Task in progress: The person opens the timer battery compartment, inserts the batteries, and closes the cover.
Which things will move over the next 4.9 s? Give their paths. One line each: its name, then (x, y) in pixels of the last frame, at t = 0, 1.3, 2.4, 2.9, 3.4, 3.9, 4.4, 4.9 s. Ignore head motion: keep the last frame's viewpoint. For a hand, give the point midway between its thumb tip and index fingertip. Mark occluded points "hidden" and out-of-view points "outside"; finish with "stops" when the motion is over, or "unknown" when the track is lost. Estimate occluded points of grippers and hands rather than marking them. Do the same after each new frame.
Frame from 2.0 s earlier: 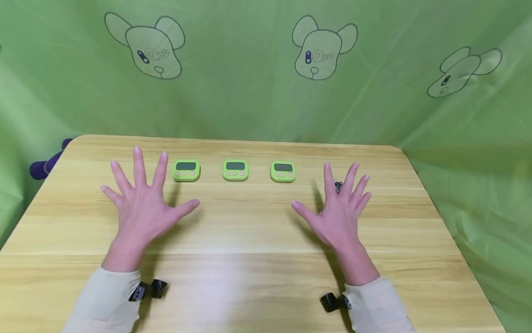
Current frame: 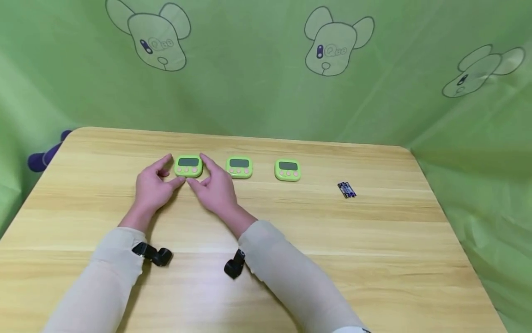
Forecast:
green digital timer: (189, 166) (190, 180) (261, 198) (254, 199) (252, 203) (251, 205) (248, 202) (247, 202)
left hand: (191, 165) (197, 182) (262, 201) (262, 195) (260, 201) (264, 200) (261, 196) (260, 195)
right hand: (209, 166) (215, 182) (283, 205) (278, 210) (275, 200) (272, 201) (274, 198) (283, 199)

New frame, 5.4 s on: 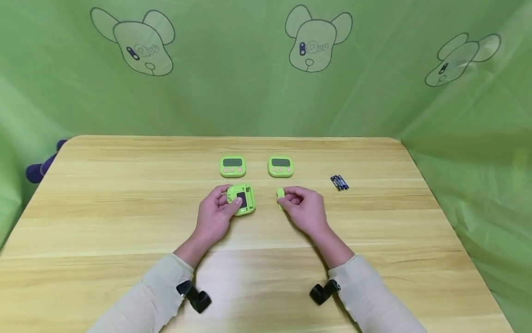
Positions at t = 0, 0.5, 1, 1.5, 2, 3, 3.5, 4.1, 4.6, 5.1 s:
dark AAA battery: (336, 183) (336, 183) (336, 183) (334, 185) (326, 188) (306, 197) (273, 202) (252, 202) stops
right hand: (293, 195) (305, 194) (338, 187) (341, 186) (336, 191) (315, 201) (284, 205) (266, 205) (265, 206) (263, 201)

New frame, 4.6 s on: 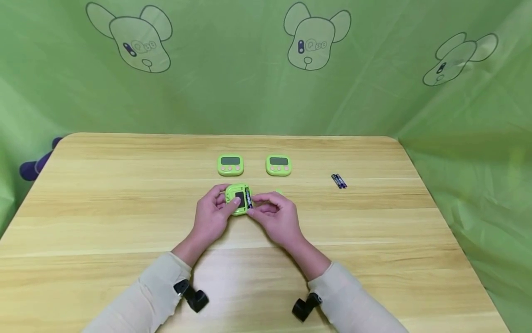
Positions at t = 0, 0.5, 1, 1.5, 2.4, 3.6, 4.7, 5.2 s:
green battery cover: (279, 192) (279, 192) (279, 194) (279, 196) (267, 199) (248, 200) (248, 201) (248, 205)
right hand: (263, 205) (261, 199) (263, 199) (289, 195) (282, 196) (264, 197) stops

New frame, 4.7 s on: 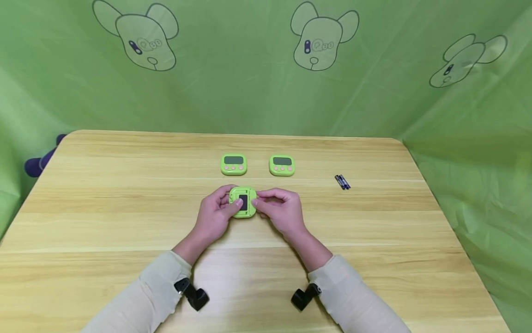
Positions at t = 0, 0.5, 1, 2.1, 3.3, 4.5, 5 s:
green digital timer: (243, 202) (244, 206) (238, 196) (205, 182) (185, 164) stops
left hand: (255, 194) (256, 197) (248, 187) (209, 185) (189, 165) (217, 178) (238, 171)
right hand: (268, 198) (266, 201) (257, 200) (230, 186) (209, 166) (237, 191) (259, 174)

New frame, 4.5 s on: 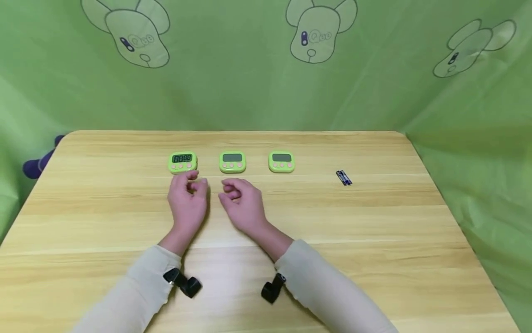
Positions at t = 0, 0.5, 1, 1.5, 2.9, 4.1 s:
green digital timer: (232, 162) (232, 162) (232, 161) (234, 166) (252, 192) (251, 195)
left hand: (215, 176) (236, 168) (235, 161) (235, 168) (260, 187) (261, 188)
right hand: (235, 189) (257, 172) (253, 164) (257, 168) (280, 191) (273, 194)

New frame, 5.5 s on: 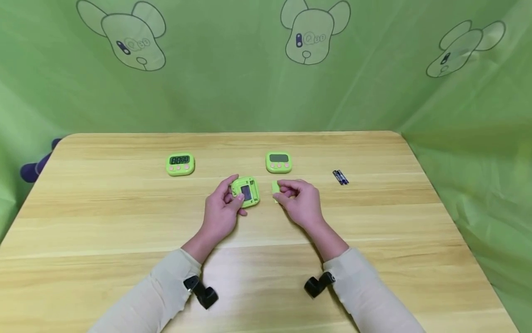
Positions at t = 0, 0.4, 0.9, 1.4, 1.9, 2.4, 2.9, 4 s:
dark AAA battery: (338, 178) (338, 178) (338, 178) (337, 177) (329, 177) (311, 182) (278, 192) (255, 192)
right hand: (289, 189) (299, 188) (340, 181) (347, 178) (342, 179) (324, 185) (292, 194) (271, 198)

